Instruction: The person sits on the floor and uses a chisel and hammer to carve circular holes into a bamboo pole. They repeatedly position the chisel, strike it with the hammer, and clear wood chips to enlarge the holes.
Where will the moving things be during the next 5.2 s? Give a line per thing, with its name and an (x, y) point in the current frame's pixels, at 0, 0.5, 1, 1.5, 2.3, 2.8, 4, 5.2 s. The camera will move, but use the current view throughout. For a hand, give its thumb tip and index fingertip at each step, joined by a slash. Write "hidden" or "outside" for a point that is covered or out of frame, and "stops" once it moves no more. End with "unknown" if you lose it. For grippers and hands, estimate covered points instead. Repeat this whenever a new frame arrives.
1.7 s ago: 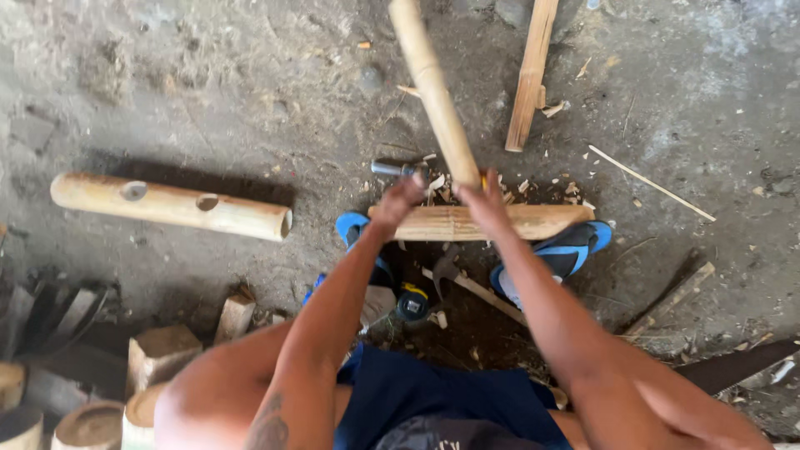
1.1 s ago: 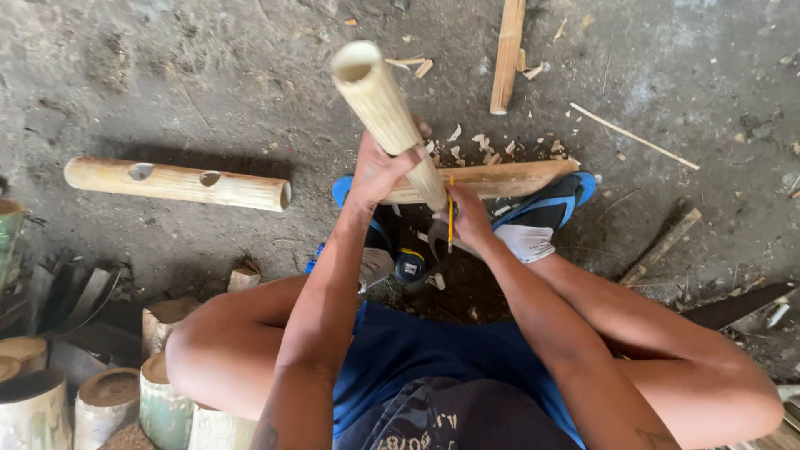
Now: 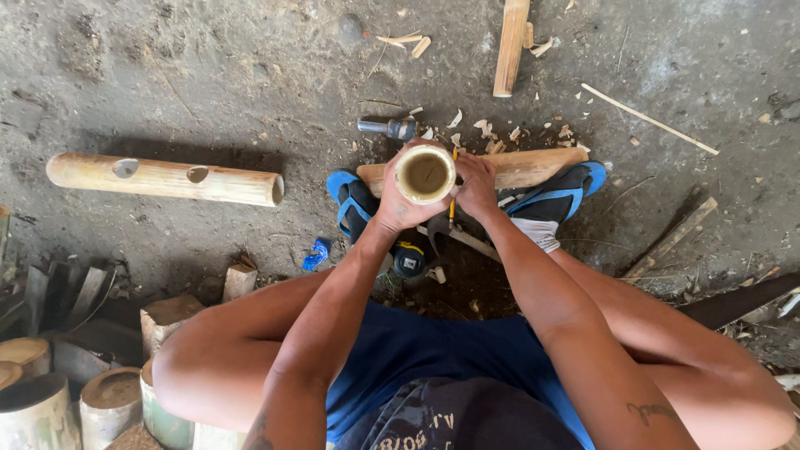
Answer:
narrow bamboo tube: (425, 177) (430, 171) (435, 185) (444, 178) (436, 176) (428, 150) (407, 107) (394, 51)
yellow pencil: (452, 200) (453, 203) (489, 201) (432, 246) (423, 161) (417, 110) (473, 159) (429, 97)
left hand: (454, 191)/(441, 153) (455, 187)/(442, 152) (455, 206)/(447, 162) (456, 199)/(449, 152) (453, 196)/(444, 154) (437, 180)/(425, 147) (437, 148)/(436, 130) (419, 192)/(436, 159)
right hand: (445, 182)/(448, 163) (448, 175)/(449, 156) (470, 185)/(473, 170) (434, 227)/(431, 210) (467, 188)/(466, 193) (421, 132)/(424, 127) (464, 156)/(470, 166) (470, 248)/(468, 233)

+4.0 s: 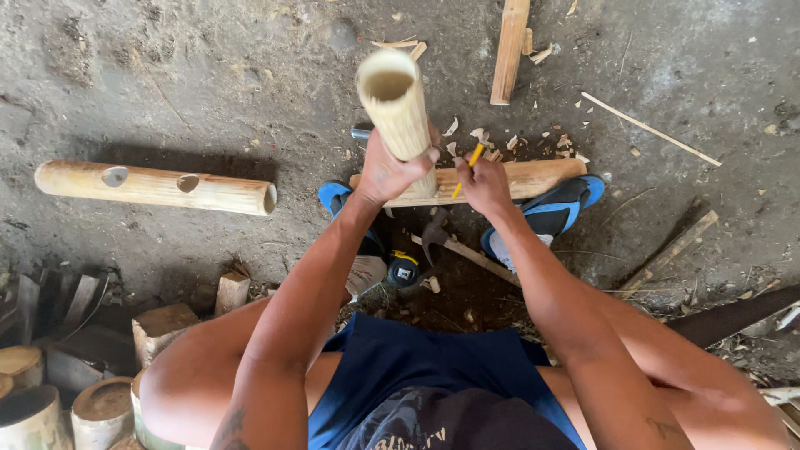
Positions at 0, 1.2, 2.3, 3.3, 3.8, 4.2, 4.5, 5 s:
narrow bamboo tube: (400, 115) (396, 59) stops
yellow pencil: (469, 169) (442, 97) stops
claw hammer: (468, 254) (452, 249) (443, 231) (435, 223) (218, 208) (79, 209) (329, 204) (124, 239)
chisel with wooden end: (361, 132) (361, 132) (355, 148) (393, 141) (382, 162) (367, 170) (379, 169) (366, 171)
left hand: (431, 157)/(430, 138) (411, 196)/(429, 163) (381, 146)/(363, 136) (413, 156)/(404, 134) (401, 162)/(380, 145) (395, 167)/(371, 150) (399, 168)/(377, 151) (392, 171)/(377, 157)
right hand: (458, 161)/(463, 171) (463, 253)/(461, 238) (463, 205)/(464, 201) (463, 210)/(461, 203) (397, 160)/(402, 134) (329, 150)/(342, 137) (423, 177)/(422, 149) (346, 163)/(360, 145)

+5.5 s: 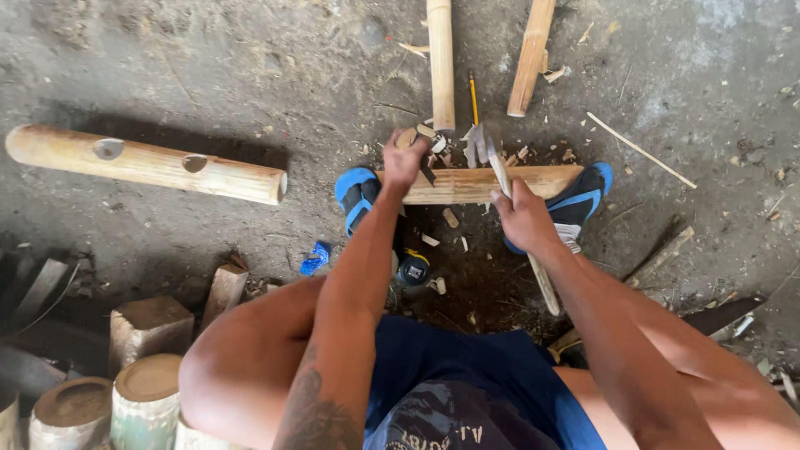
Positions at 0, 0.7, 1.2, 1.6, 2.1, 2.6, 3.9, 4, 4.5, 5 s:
claw hammer: (506, 188) (529, 222) (705, 210) (571, 196) (506, 201) (520, 212) (515, 203) (512, 199) (474, 133) (448, 152)
chisel with wooden end: (412, 149) (430, 140) (485, 158) (491, 167) (471, 171) (427, 140) (430, 146) (448, 144) (412, 156) (442, 153)
left hand: (426, 138)/(422, 130) (446, 139)/(430, 116) (488, 182)/(497, 157) (490, 190)/(497, 165) (465, 197)/(470, 169) (443, 142)/(428, 123) (448, 152)/(433, 130) (461, 161)/(457, 137) (434, 162)/(419, 141) (436, 176)/(428, 164)
right hand: (494, 195)/(509, 191) (516, 231)/(524, 235) (670, 211)/(679, 206) (564, 211)/(567, 203) (506, 217)/(512, 207) (512, 220)/(515, 215) (507, 213)/(511, 208) (505, 214)/(510, 209) (491, 164)/(494, 146) (460, 166)/(462, 147)

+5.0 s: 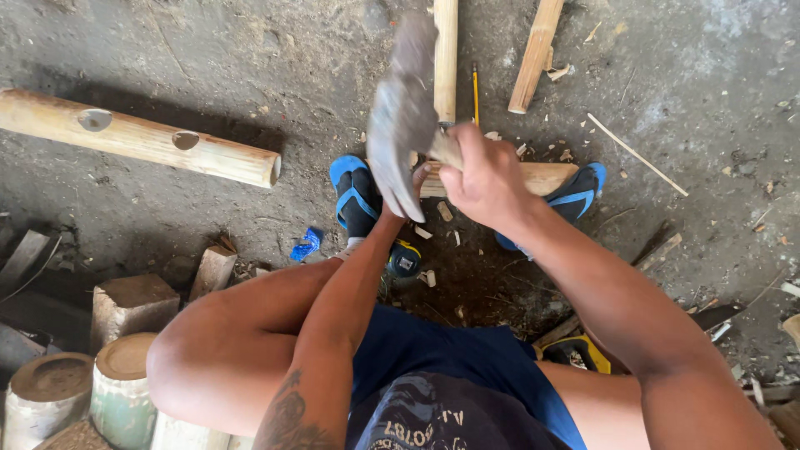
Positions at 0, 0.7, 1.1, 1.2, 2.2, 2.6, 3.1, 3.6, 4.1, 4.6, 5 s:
claw hammer: (438, 144) (521, 206) (534, 215) (537, 215) (657, 206) (546, 188) (520, 211) (519, 219) (504, 216) (503, 213) (440, 167)
chisel with wooden end: (434, 143) (478, 141) (457, 129) (461, 130) (489, 165) (482, 164) (454, 142) (449, 121) (393, 160) (416, 164) (403, 167)
left hand: (427, 167)/(419, 154) (483, 152)/(475, 122) (478, 141)/(469, 119) (482, 144)/(474, 126) (484, 189)/(497, 163) (478, 187)/(489, 155) (468, 159)/(458, 134) (470, 139)/(459, 122) (414, 169)/(401, 150) (429, 172)/(416, 148) (423, 175)/(409, 153)
right hand: (449, 159)/(452, 139) (515, 223)/(516, 218) (524, 233)/(524, 227) (528, 234)/(529, 228) (587, 210)/(596, 199) (531, 202)/(538, 195) (512, 225)/(517, 219) (510, 233)/(513, 228) (498, 231)/(501, 226) (497, 219)/(505, 214) (462, 170)/(456, 158)

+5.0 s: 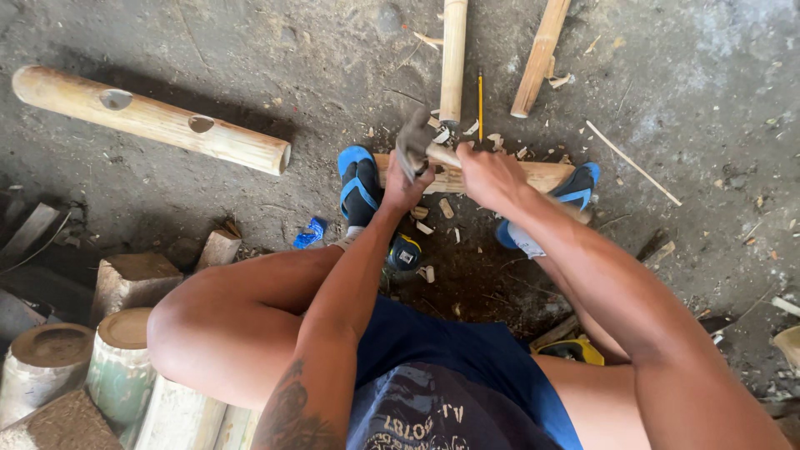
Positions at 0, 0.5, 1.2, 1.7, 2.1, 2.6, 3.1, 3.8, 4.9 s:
claw hammer: (450, 157) (451, 150) (519, 220) (528, 226) (545, 221) (600, 204) (580, 190) (540, 202) (526, 178)
chisel with wooden end: (414, 160) (417, 163) (460, 183) (482, 133) (481, 141) (485, 150) (499, 164) (499, 170) (459, 120)
left hand: (433, 169)/(421, 147) (434, 165)/(420, 147) (468, 190)/(469, 164) (492, 152)/(493, 129) (489, 169)/(493, 141) (486, 178)/(497, 161) (489, 186)/(508, 162) (490, 191)/(500, 168) (474, 137)/(469, 114)
right hand: (471, 161)/(466, 150) (477, 169)/(474, 156) (515, 237)/(516, 232) (522, 240)/(522, 236) (535, 236)/(536, 233) (582, 221)/(583, 217) (568, 207)/(575, 202) (524, 211)/(528, 197) (517, 190)/(521, 187)

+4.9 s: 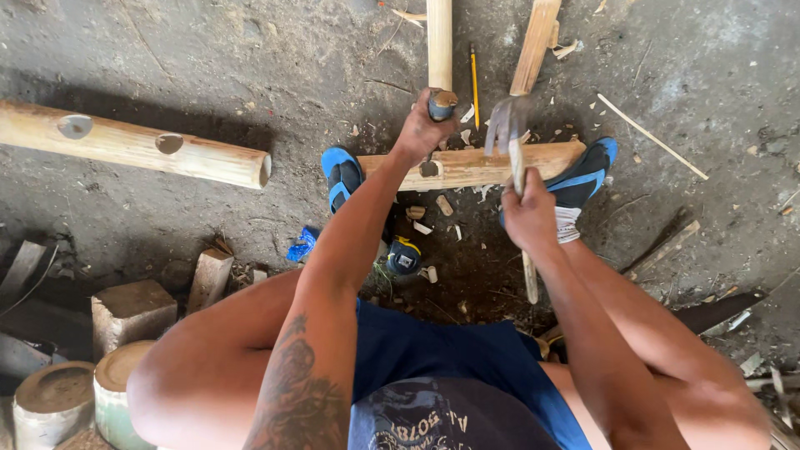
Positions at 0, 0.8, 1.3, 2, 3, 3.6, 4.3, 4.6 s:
claw hammer: (518, 172) (509, 88) (498, 152) (474, 119) (478, 142) (452, 159) (501, 160) (501, 147)
chisel with wooden end: (440, 106) (433, 131) (440, 123) (429, 137) (417, 134) (424, 153) (424, 117) (424, 117)
left hand: (458, 125)/(450, 99) (445, 138)/(440, 117) (452, 140)/(447, 115) (444, 152)/(441, 124) (444, 144)/(424, 115) (440, 167)/(440, 136) (448, 113)/(432, 100) (445, 121)/(434, 101)
right hand: (509, 186)/(514, 182) (508, 117)/(512, 95) (499, 170)/(503, 161) (480, 150)/(490, 126) (483, 171)/(491, 150) (471, 179)/(474, 154) (501, 176)/(507, 168) (500, 167)/(506, 154)

